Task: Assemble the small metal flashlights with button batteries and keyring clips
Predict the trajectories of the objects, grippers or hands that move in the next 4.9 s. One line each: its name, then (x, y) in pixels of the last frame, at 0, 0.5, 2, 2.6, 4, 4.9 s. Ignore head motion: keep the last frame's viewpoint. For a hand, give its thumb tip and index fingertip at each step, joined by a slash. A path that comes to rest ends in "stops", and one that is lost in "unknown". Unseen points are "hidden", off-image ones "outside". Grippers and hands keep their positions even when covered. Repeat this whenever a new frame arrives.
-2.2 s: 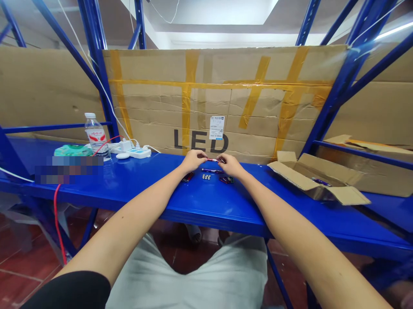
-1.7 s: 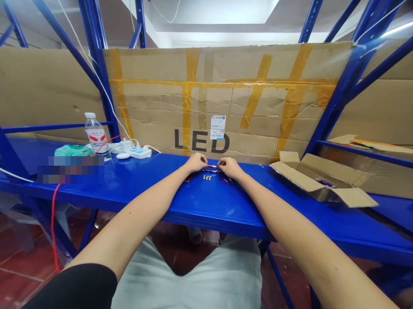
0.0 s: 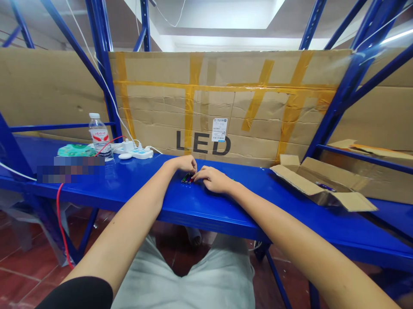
small red metal flashlight: (193, 178) (193, 180) (212, 181) (219, 170) stops
left hand: (192, 172)/(194, 175) (193, 174)/(195, 175) (204, 181)/(206, 180) stops
right hand: (205, 180)/(192, 183) (203, 180)/(190, 184) (218, 184)/(217, 185) (222, 173)/(224, 175) stops

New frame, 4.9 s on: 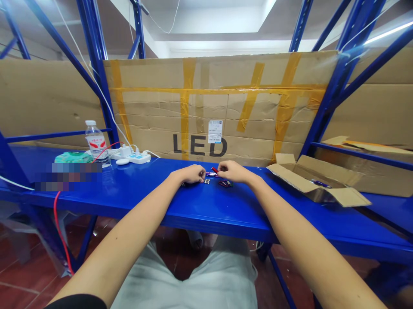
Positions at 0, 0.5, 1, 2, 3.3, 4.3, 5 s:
small red metal flashlight: (216, 171) (216, 168) (219, 167) (221, 166) (217, 168) (215, 163) (215, 161)
stack of button batteries: (203, 176) (214, 165) hidden hidden hidden hidden hidden
left hand: (201, 180)/(203, 181) (212, 166)/(214, 165) (218, 165)/(220, 167) (195, 181)/(200, 182) (192, 178)/(195, 177) (213, 161)/(211, 164) (214, 161)/(213, 163)
right hand: (220, 174)/(221, 174) (219, 174)/(216, 172) (221, 172)/(217, 170) (222, 172)/(219, 169) (215, 174)/(216, 172) (215, 168)/(211, 165) (217, 165)/(215, 162)

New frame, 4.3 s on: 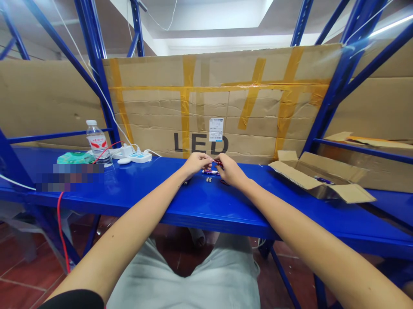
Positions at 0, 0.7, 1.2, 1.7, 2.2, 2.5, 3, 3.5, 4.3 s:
small red metal flashlight: (217, 161) (217, 159) (216, 162) (213, 160) (200, 155) (201, 156) (210, 160) stops
left hand: (214, 159)/(213, 162) (215, 159)/(215, 161) (216, 162)/(214, 164) (214, 159)/(214, 160) (201, 153)/(204, 153) (203, 154)/(205, 154) (211, 159)/(212, 161) (214, 161)/(212, 166) (213, 160)/(214, 158)
right hand: (216, 166)/(213, 163) (219, 163)/(216, 161) (218, 164)/(218, 166) (208, 166)/(211, 160) (223, 180)/(223, 178) (218, 184)/(220, 180) (217, 162)/(217, 164) (213, 168)/(210, 167) (217, 160)/(212, 158)

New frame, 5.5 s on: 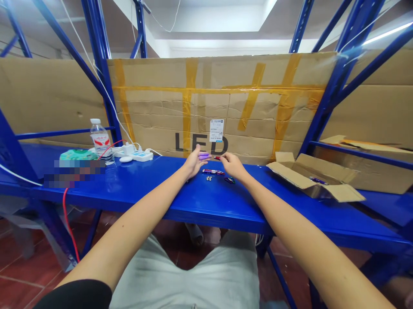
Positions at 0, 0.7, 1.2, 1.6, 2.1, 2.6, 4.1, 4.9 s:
left hand: (200, 144)/(210, 154) (193, 142)/(205, 149) (193, 142)/(204, 149) (192, 143)/(205, 149) (191, 142)/(207, 149) (192, 143)/(208, 149) (195, 143)/(210, 152) (201, 145)/(209, 152)

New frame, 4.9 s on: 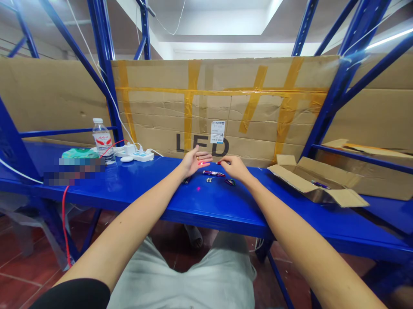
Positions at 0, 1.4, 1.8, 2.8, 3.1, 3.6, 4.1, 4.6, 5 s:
small red metal flashlight: (222, 161) (211, 170) (210, 172) (210, 171) (209, 172) (211, 172) (212, 172) hidden hidden
small blue-purple metal flashlight: hidden hidden hidden hidden hidden hidden hidden (209, 186) (225, 168)
left hand: (201, 146)/(210, 153) (208, 167)/(205, 169) (207, 170)/(205, 171) (208, 173)/(210, 171) (204, 169)/(206, 168) (188, 172)/(190, 174) (191, 173)/(194, 175) (202, 175)/(204, 176) (209, 183)/(210, 179)
right hand: (221, 162)/(216, 165) (219, 169)/(218, 171) (219, 171)/(217, 173) (215, 175)/(212, 170) (216, 175)/(212, 169) (202, 180)/(187, 181) (196, 188)/(189, 191) (219, 188)/(213, 185) (231, 173)/(224, 166)

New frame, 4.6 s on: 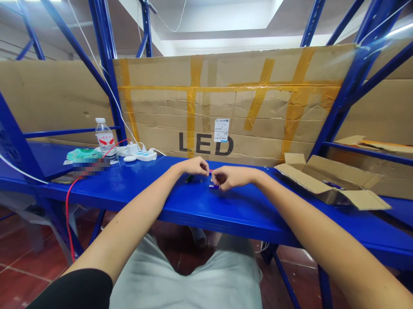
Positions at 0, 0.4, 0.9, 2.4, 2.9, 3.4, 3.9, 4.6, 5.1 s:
small blue-purple metal flashlight: (214, 186) (230, 167) (231, 170) (222, 173) (224, 174) (224, 178) (224, 178) (225, 174) (224, 174)
stack of button batteries: hidden (212, 180) (212, 177) (219, 170) (221, 172) hidden hidden hidden hidden
left hand: (206, 175)/(208, 176) (213, 183)/(214, 179) (210, 179)/(213, 181) (220, 169)/(221, 169) (221, 172)/(222, 173) (206, 181)/(210, 180) (206, 181)/(208, 181) (222, 172)/(225, 173) (223, 171)/(225, 170)
right hand: (224, 189)/(217, 186) (236, 172)/(228, 166) (237, 174)/(228, 169) (224, 180)/(224, 178) (226, 181)/(222, 178) (229, 184)/(223, 182) (227, 185)/(223, 182) (225, 182)/(222, 177) (228, 182)/(223, 178)

